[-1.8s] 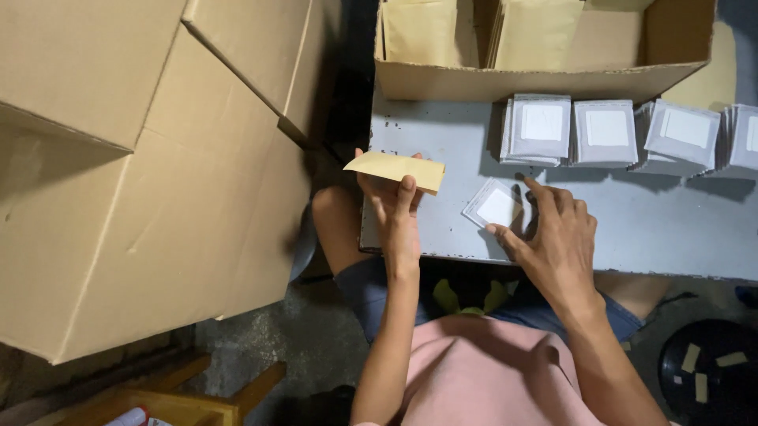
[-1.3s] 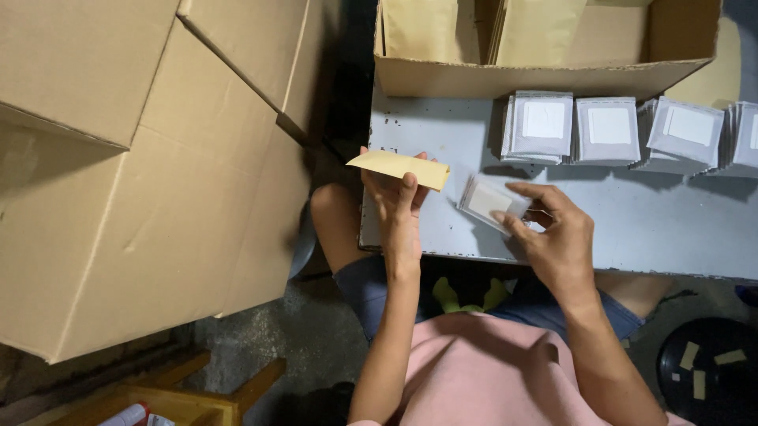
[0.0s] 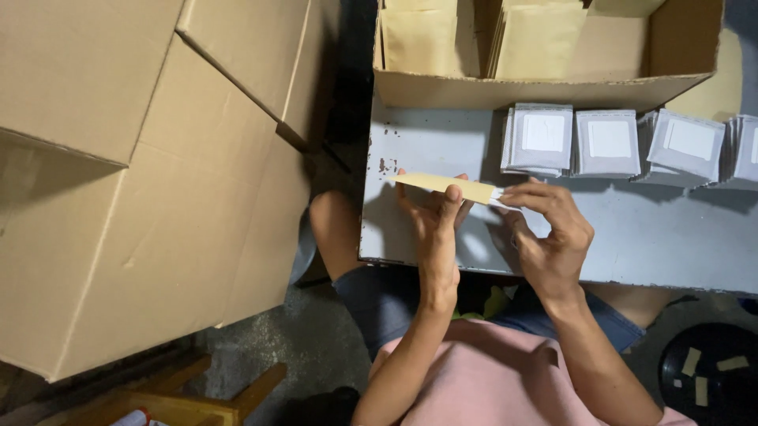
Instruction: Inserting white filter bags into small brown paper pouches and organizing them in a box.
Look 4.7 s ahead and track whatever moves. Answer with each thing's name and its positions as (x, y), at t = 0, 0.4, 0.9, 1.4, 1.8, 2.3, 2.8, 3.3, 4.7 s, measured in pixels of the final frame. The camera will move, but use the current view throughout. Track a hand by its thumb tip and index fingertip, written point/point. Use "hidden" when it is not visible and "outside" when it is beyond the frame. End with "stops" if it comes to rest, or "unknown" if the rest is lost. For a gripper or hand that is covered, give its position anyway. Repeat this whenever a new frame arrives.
brown paper pouch: (442, 187) (451, 190) (544, 197) (525, 205) (597, 178) outside outside outside (640, 9)
brown paper pouch: (719, 85) (719, 85) (719, 85) (719, 85) (719, 85) (719, 85) (719, 85) (719, 85) (722, 67)
left hand: (454, 181)/(400, 173) (462, 186)/(409, 173) (450, 192)/(464, 175) (515, 173)/(506, 198) (606, 148)/(589, 150) outside outside outside (463, 202)/(461, 185)
right hand: (503, 202)/(507, 200) (502, 216)/(504, 177) (574, 200)/(573, 193) (530, 235)/(535, 230) (618, 197)/(629, 172) outside outside outside (699, 99)/outside

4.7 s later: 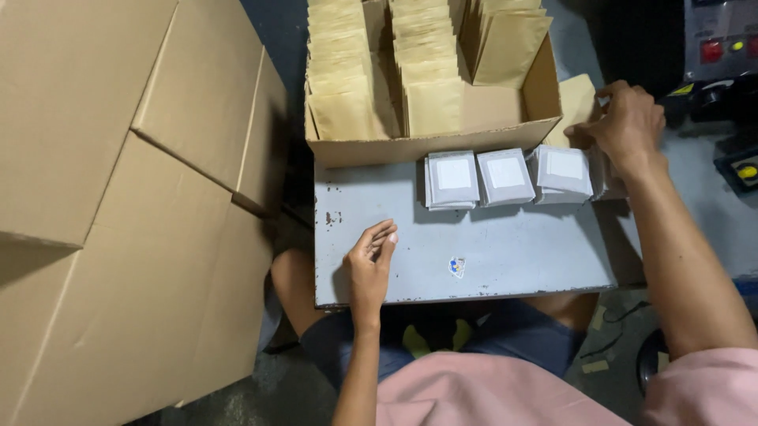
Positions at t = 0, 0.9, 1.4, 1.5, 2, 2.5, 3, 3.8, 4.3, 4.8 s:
brown paper pouch: (576, 109) (592, 127) (425, 228) (421, 231) (417, 234) (411, 236) (418, 241) stops
left hand: (394, 236)/(391, 222) (406, 251)/(397, 229) (385, 244)/(388, 263) (376, 243)/(383, 261) (375, 243)/(382, 261) (375, 240)/(375, 239) (375, 239)/(379, 241) (397, 245)/(388, 242) (376, 238)/(383, 239) (372, 239)/(381, 238)
right hand: (567, 133)/(602, 95) (578, 155)/(619, 150) (452, 236)/(450, 238) (453, 240)/(445, 245) (460, 239)/(466, 221) (444, 246)/(461, 230) (449, 242)/(455, 239) (446, 252)/(447, 240) (451, 246)/(443, 248) (446, 246)/(439, 247)

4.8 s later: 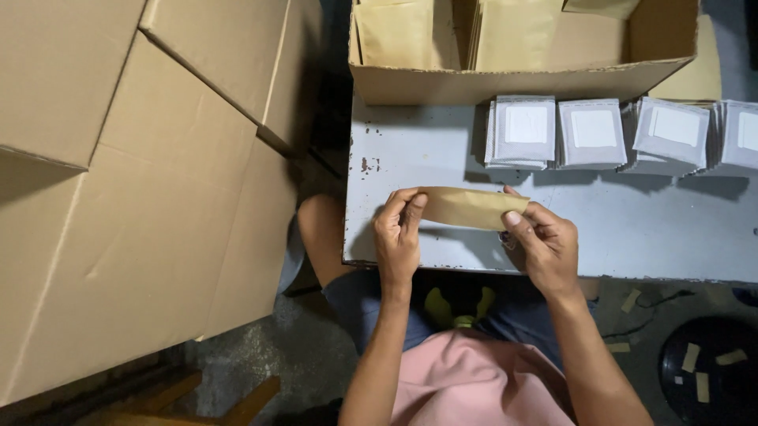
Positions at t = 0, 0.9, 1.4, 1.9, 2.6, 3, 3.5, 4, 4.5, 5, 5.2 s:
brown paper pouch: (473, 207) (471, 209) (491, 202) (485, 200) (427, 197) (411, 202) (412, 202) (422, 201) (430, 202) (453, 208) (448, 206)
white filter bag: (525, 128) (525, 128) (525, 128) (525, 128) (525, 128) (525, 128) (562, 147) (535, 210) (509, 222) stops
left hand: (419, 196)/(430, 197) (430, 193)/(431, 190) (451, 206)/(435, 178) (444, 207)/(421, 164) (453, 210)/(378, 168) (430, 207)/(363, 181) (422, 211)/(366, 182) (432, 211)/(379, 177) (449, 215)/(388, 172) (484, 230)/(410, 172) (474, 225)/(403, 174)
right hand: (507, 214)/(498, 214) (524, 202)/(505, 220) (547, 203)/(527, 214) (513, 238)/(515, 212) (494, 237)/(491, 223) (517, 173)/(525, 143) (572, 166)/(577, 156) (523, 216)/(544, 211) (502, 225)/(515, 224) (496, 229)/(510, 226) (502, 227)/(510, 221)

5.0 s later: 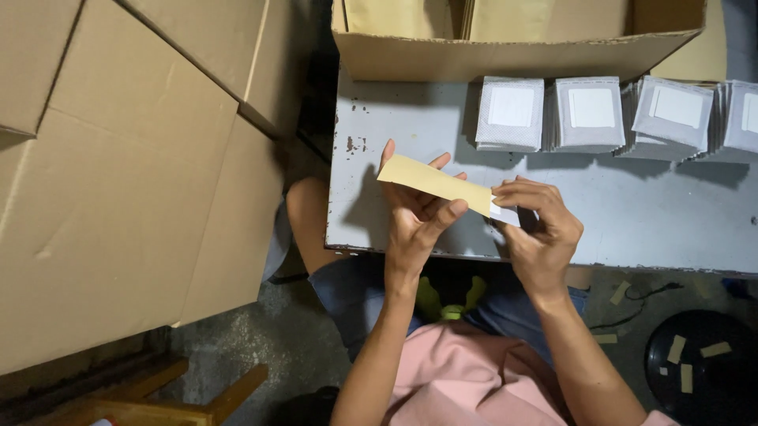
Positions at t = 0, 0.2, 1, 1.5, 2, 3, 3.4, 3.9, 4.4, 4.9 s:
brown paper pouch: (436, 185) (431, 182) (433, 188) (517, 186) (466, 198) (463, 168) (499, 195) (526, 194) (550, 197) outside
left hand: (468, 207)/(391, 145) (457, 202)/(384, 148) (447, 204)/(397, 143) (460, 210)/(462, 170) (434, 196)/(436, 198) (463, 208)/(440, 176) (483, 233)/(470, 201) (486, 240)/(476, 203) (503, 241)/(494, 219) (623, 32)/outside
right hand: (482, 208)/(497, 204) (488, 207)/(496, 200) (479, 216)/(518, 186) (564, 179)/(556, 173) (531, 178)/(513, 204) (500, 193)/(500, 199) (514, 194)/(518, 193) (550, 202)/(557, 200) (591, 199)/(591, 192) outside

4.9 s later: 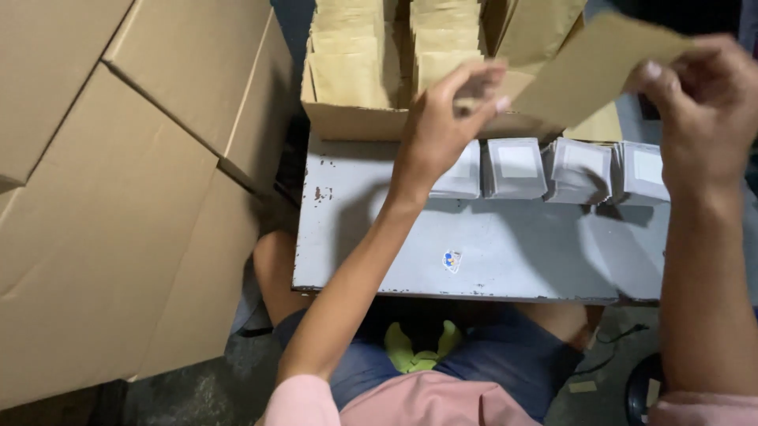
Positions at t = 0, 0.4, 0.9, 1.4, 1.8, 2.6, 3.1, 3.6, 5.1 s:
brown paper pouch: (598, 71) (560, 31) (551, 33) (545, 33) (518, 55) stops
brown paper pouch: (599, 125) (599, 125) (599, 125) (599, 125) (599, 125) (601, 101) (647, 91) (415, 208) (417, 228)
left hand: (507, 104)/(504, 70) (540, 5)/outside (506, 2)/outside (514, 12)/(520, 7) (518, 24)/(527, 8) (391, 226)/(390, 214) (381, 222)/(383, 211) (370, 223)/(377, 234) (371, 218)/(374, 223)
right hand: (636, 64)/(670, 66) (589, 20)/(605, 15) (572, 21)/(595, 14) (577, 19)/(594, 16) outside/(626, 20) (587, 121)/(634, 76) (630, 126)/(680, 138) (444, 221)/(438, 223) (443, 233)/(452, 231)

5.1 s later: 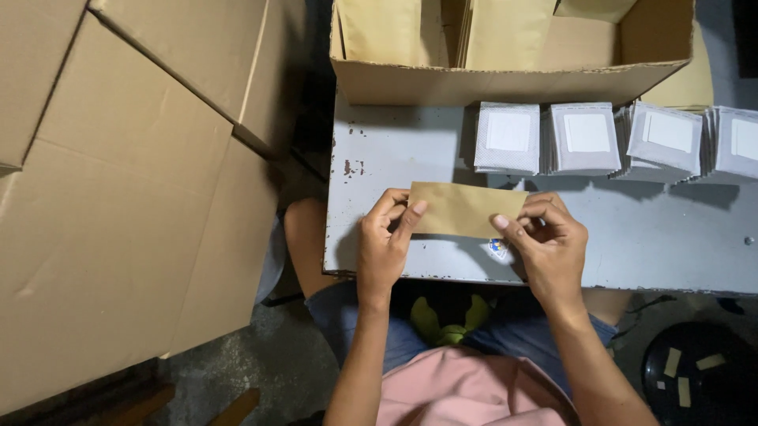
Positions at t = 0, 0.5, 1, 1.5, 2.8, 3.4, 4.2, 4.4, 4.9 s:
brown paper pouch: (467, 211) (468, 216) (464, 218) (467, 221) (479, 219) (483, 201) (441, 195) (403, 183) (396, 188)
left hand: (422, 203)/(423, 208) (423, 211)/(427, 206) (446, 230)/(437, 222) (430, 221)/(430, 222) (438, 222)/(432, 200) (431, 221)/(396, 168) (462, 215)/(393, 161) (437, 183)/(353, 158) (419, 191)/(348, 174)
right hand: (500, 218)/(510, 216) (510, 219)/(517, 204) (498, 230)/(506, 215) (503, 235)/(494, 229) (531, 224)/(513, 221) (512, 240)/(506, 206) (473, 276)/(482, 211) (503, 231)/(501, 208) (509, 179)/(513, 153)

